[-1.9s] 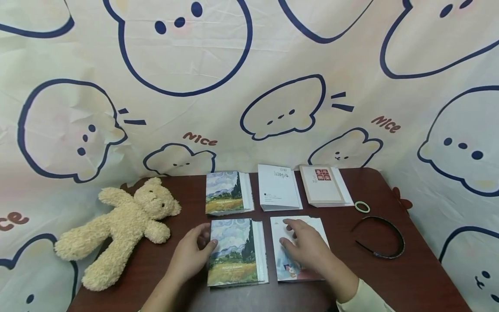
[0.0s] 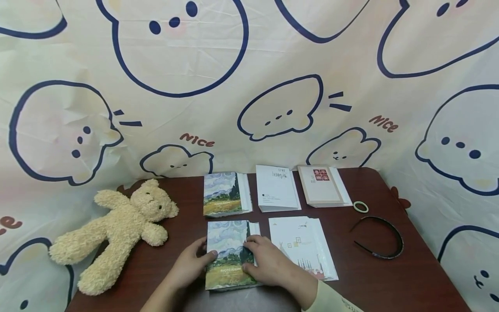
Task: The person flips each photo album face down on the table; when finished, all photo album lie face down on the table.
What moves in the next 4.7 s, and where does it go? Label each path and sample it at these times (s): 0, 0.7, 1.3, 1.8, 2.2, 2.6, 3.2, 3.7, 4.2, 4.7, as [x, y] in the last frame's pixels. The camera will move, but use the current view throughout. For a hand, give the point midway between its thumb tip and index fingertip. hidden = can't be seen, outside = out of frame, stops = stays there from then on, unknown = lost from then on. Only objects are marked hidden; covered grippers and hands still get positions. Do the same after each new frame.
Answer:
landscape painting photo album: [234, 254] [232, 253] [228, 253] [225, 252] [224, 252] [222, 251] [218, 250] [220, 250] [223, 249] [229, 247]
left hand: [208, 243] [200, 245] [198, 244] [198, 240] [199, 237] [199, 235] [199, 233] [204, 232] [209, 232] [216, 233]
right hand: [237, 254] [234, 254] [231, 255] [225, 254] [222, 253] [219, 253] [217, 253] [217, 250] [222, 242] [230, 237]

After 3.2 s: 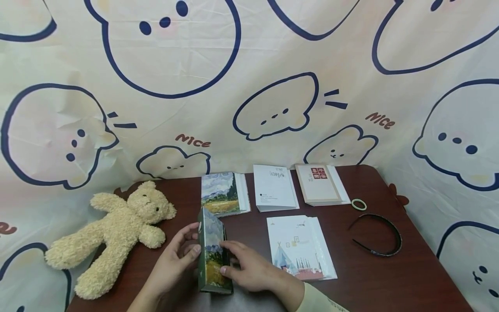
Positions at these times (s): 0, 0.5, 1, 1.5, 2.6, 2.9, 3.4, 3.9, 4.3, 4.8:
landscape painting photo album: [215, 251] [217, 251] [220, 250] [227, 248] [243, 248] [246, 249] [248, 249] [245, 250] [238, 251] [231, 252]
left hand: [196, 234] [201, 233] [206, 234] [213, 234] [231, 241] [232, 246] [233, 251] [229, 253] [223, 256] [217, 257]
right hand: [214, 254] [214, 251] [219, 243] [226, 237] [246, 234] [252, 234] [258, 236] [258, 240] [251, 244] [246, 247]

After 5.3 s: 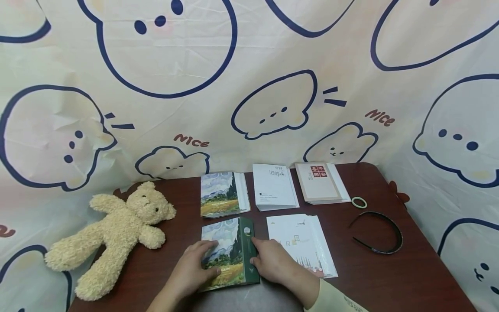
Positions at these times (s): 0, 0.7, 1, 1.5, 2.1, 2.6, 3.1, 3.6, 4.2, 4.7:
left hand: [215, 257] [220, 252] [227, 248] [241, 245] [256, 244] [266, 246] [270, 244] [271, 245] [269, 243] [262, 240]
right hand: [246, 248] [246, 249] [251, 245] [271, 240] [290, 239] [300, 239] [305, 243] [306, 248] [303, 248] [300, 249]

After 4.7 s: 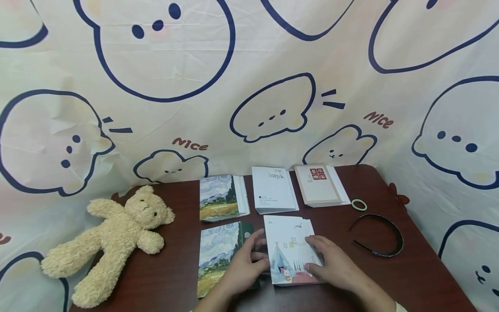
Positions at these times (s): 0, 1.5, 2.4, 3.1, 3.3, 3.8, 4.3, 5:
white and blue illustrated photo album: [295, 250] [285, 248] [273, 244] [268, 243] [268, 243] [271, 243] [278, 242] [284, 243]
left hand: [262, 243] [260, 240] [254, 235] [254, 233] [255, 233] [258, 236] [267, 242] [272, 249]
right hand: [300, 252] [290, 250] [277, 249] [269, 247] [267, 245] [270, 240] [279, 232] [287, 232]

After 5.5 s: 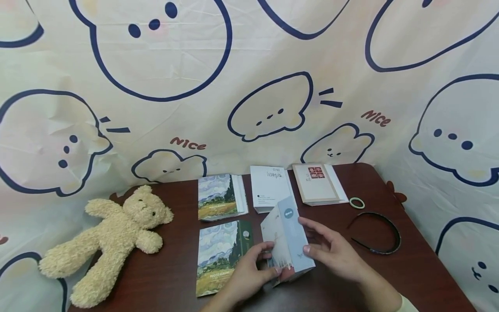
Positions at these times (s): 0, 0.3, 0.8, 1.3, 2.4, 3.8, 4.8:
white and blue illustrated photo album: [287, 242] [291, 243] [295, 245] [297, 247] stops
left hand: [273, 256] [276, 258] [277, 259] [276, 259] [273, 255] [291, 235] [296, 205]
right hand: [295, 234] [302, 236] [310, 239] [313, 241] [312, 245] [318, 220] [326, 190]

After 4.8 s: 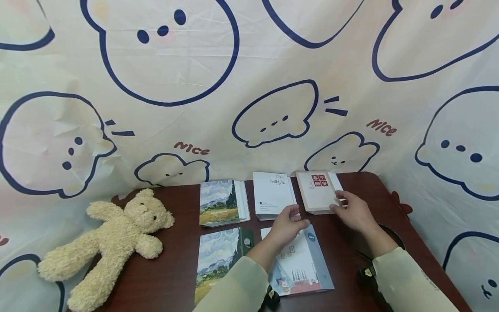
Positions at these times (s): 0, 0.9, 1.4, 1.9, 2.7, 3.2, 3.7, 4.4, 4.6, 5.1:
beige photo album with red characters: [323, 192] [322, 191] [319, 190] [317, 190] [316, 189] [318, 186] [315, 184] stops
left hand: [299, 213] [306, 203] [307, 204] [307, 205] [302, 202] [304, 198] [308, 195] [309, 191] stops
right hand: [329, 199] [328, 195] [326, 196] [326, 195] [322, 194] [321, 192] [318, 191] [314, 191] [314, 190] [313, 185]

